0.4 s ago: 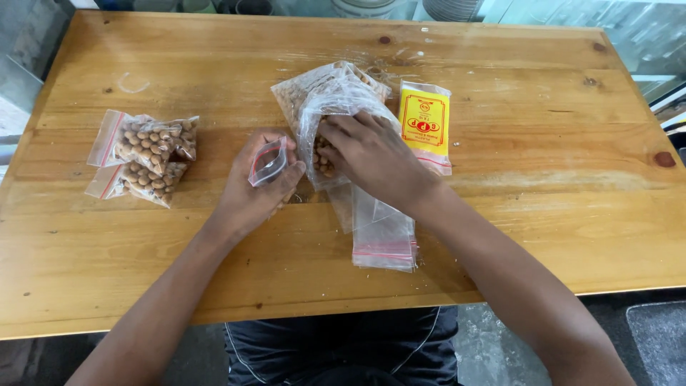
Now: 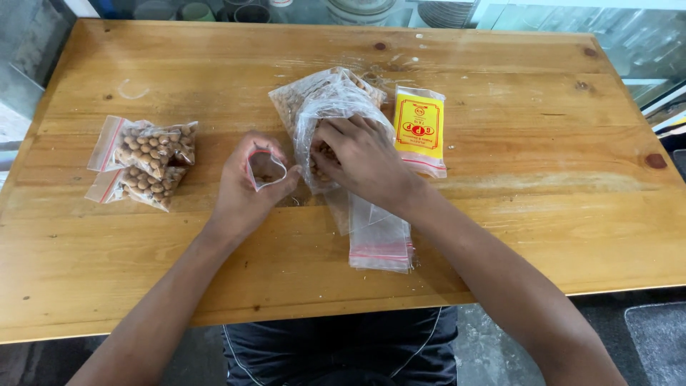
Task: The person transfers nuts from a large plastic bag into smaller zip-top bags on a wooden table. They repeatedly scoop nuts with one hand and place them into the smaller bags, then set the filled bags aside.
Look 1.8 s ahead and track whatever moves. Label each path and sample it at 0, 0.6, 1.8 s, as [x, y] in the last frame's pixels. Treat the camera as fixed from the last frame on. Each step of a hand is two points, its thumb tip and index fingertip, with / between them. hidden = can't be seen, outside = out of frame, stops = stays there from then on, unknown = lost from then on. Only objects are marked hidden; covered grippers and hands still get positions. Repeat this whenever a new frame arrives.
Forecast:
left hand: [298, 166]/[278, 152] [301, 170]/[285, 148] [304, 172]/[294, 153]
right hand: [314, 158]/[319, 146] [298, 162]/[284, 145] [319, 181]/[317, 166]

